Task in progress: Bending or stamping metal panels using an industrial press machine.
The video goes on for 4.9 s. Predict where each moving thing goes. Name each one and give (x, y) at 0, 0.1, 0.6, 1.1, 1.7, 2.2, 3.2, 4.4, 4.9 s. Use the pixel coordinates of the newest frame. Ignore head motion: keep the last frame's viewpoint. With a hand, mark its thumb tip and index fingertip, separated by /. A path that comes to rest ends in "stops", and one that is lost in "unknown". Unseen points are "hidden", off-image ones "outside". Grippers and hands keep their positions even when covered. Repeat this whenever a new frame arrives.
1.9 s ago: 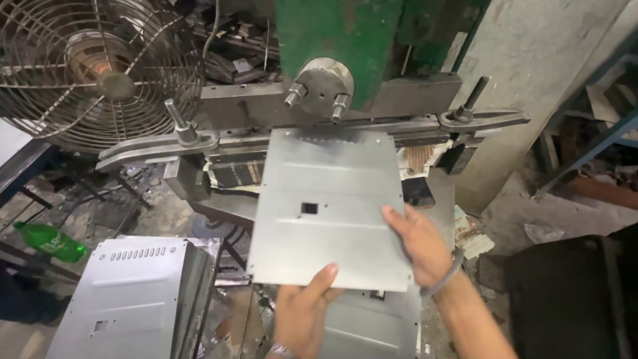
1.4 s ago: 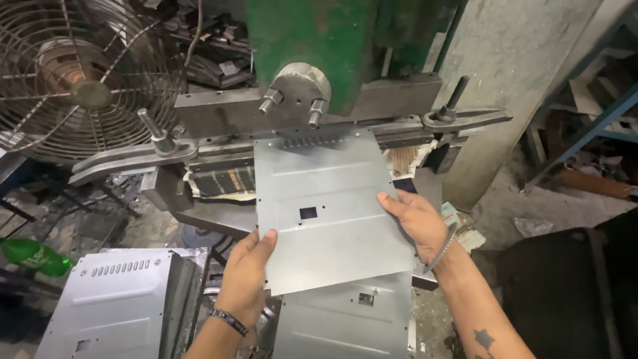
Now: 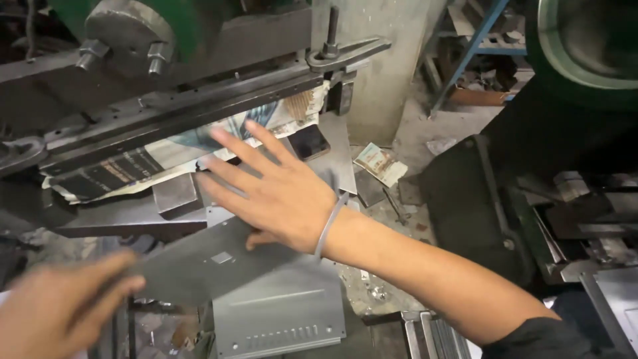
grey vented metal panel: (224, 259) (218, 265) (227, 186) (224, 176) (225, 177) (226, 177) (277, 279) (271, 271) (261, 283)
grey vented metal panel: outside outside outside outside outside outside outside outside (63, 302)
left hand: (138, 287)/(133, 257) (134, 255)/(131, 226) (169, 189)/(175, 185) (159, 174)/(168, 177) (158, 174)/(166, 173) (160, 171)/(168, 173) (232, 299)/(208, 282) unknown
right hand: (252, 246)/(218, 191) (248, 250)/(240, 211) (281, 153)/(281, 159) (268, 142)/(280, 152) (269, 142)/(281, 152) (276, 140)/(285, 146) (318, 291)/(354, 256) (311, 271)/(335, 245) (307, 266)/(338, 231)

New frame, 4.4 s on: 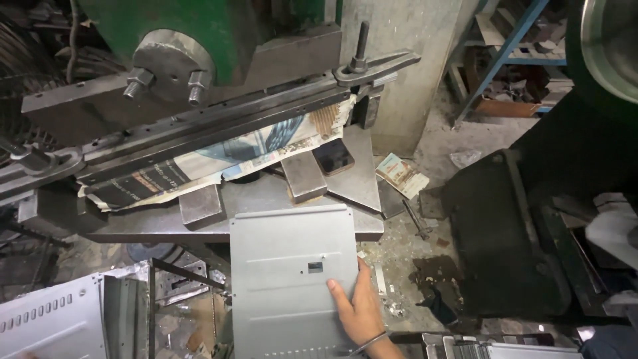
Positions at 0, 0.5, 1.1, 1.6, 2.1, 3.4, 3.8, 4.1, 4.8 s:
grey vented metal panel: (295, 284) (286, 297) stops
grey vented metal panel: (50, 324) (103, 292) (126, 278) (256, 188) (255, 189) (258, 189) (251, 211) (243, 295) (267, 182)
right hand: (332, 281)/(357, 255) (328, 276)/(361, 241) (291, 258)/(283, 256) (307, 157)/(300, 166) (304, 156)/(299, 165) (305, 158)/(300, 169) (254, 189)/(244, 129) (258, 258)/(272, 243) (313, 135)/(305, 143)

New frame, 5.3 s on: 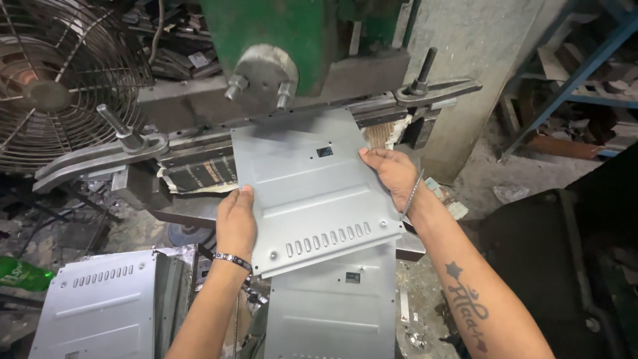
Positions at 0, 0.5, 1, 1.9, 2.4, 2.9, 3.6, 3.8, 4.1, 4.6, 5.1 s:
grey vented metal panel: (313, 190) (310, 191) (329, 290) (324, 305) stops
grey vented metal panel: (98, 311) (98, 311) (98, 311) (98, 311) hidden hidden (280, 204) (281, 203) (286, 203) (291, 199) (270, 299)
left hand: (246, 187)/(255, 189) (249, 198)/(248, 190) (265, 284)/(249, 263) (173, 253)/(173, 253) unknown
right hand: (362, 150)/(355, 159) (363, 163)/(355, 172) (379, 296)/(425, 269) (408, 275)/(414, 267) (433, 277)/(440, 269) (403, 262)/(400, 254) (358, 186)/(349, 193) (358, 184)/(351, 189) (358, 185)/(351, 190) (363, 176)/(366, 174) (307, 251)/(314, 227)

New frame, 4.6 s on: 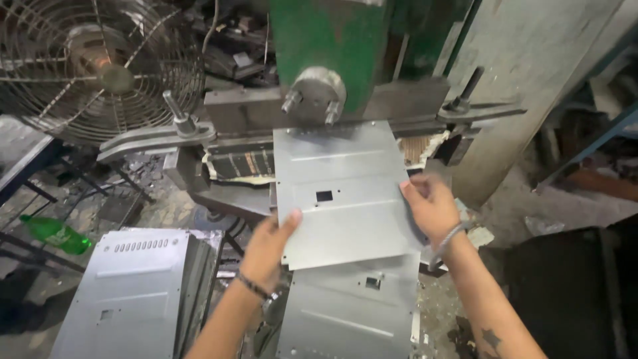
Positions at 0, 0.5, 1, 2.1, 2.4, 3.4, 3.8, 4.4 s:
grey vented metal panel: (345, 194) (334, 276) (339, 193) (344, 197) (349, 194) (355, 288) (348, 282) (339, 309)
grey vented metal panel: (126, 294) (126, 294) (126, 294) (126, 294) (126, 294) (129, 296) (153, 288) (194, 275)
left hand: (296, 217)/(302, 217) (282, 228)/(282, 203) (286, 168)/(288, 179) (288, 176)/(289, 177) (287, 201)/(294, 197) (69, 307)/(62, 300) unknown
right hand: (399, 185)/(401, 184) (339, 250)/(346, 228) (380, 165)/(393, 171) (387, 174)/(388, 176) (400, 186)/(395, 182) (381, 302)/(422, 283) (381, 284)/(424, 269) (364, 285)/(358, 270)

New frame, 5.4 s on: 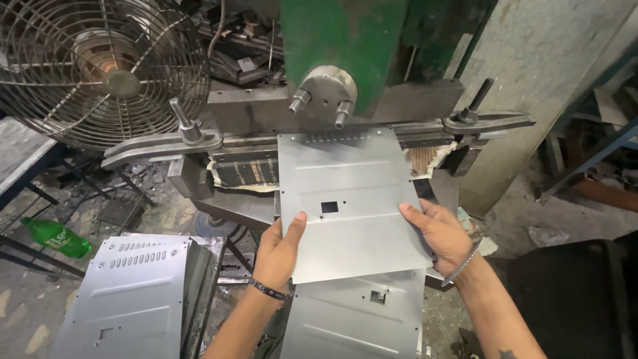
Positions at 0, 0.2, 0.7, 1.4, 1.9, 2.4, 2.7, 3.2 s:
grey vented metal panel: (351, 203) (348, 207) (337, 299) (347, 207) (350, 205) (349, 204) (349, 205) (342, 198)
left hand: (300, 215)/(313, 214) (300, 220)/(307, 219) (286, 290)/(285, 275) (292, 184)/(287, 184) (294, 181)/(293, 189) (292, 181)/(295, 183) (293, 182)/(296, 184) (291, 189)/(296, 189)
right hand: (403, 206)/(391, 208) (401, 208)/(392, 209) (343, 274)/(342, 223) (396, 180)/(390, 187) (397, 178)/(392, 182) (395, 176)/(392, 180) (397, 175)/(393, 180) (395, 184)/(395, 192)

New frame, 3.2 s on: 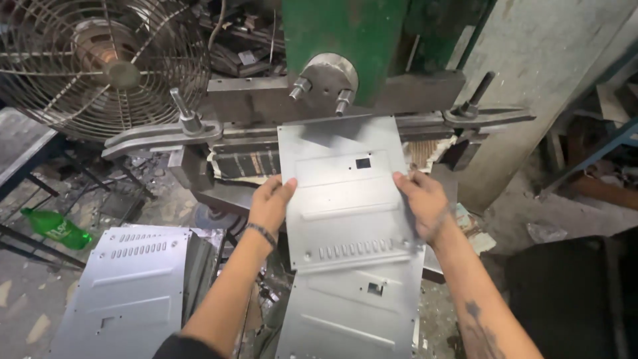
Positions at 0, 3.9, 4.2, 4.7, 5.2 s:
grey vented metal panel: (345, 193) (336, 312) stops
grey vented metal panel: (126, 299) (194, 251) (329, 205) (342, 199) (343, 199)
left hand: (293, 184)/(298, 183) (170, 334)/(173, 306) (281, 264)/(286, 240) (292, 219)/(302, 209) (294, 218)/(302, 207)
right hand: (398, 179)/(397, 187) (364, 260)/(341, 262) (391, 208)/(378, 213) (400, 204)/(385, 208) (399, 204)/(385, 207)

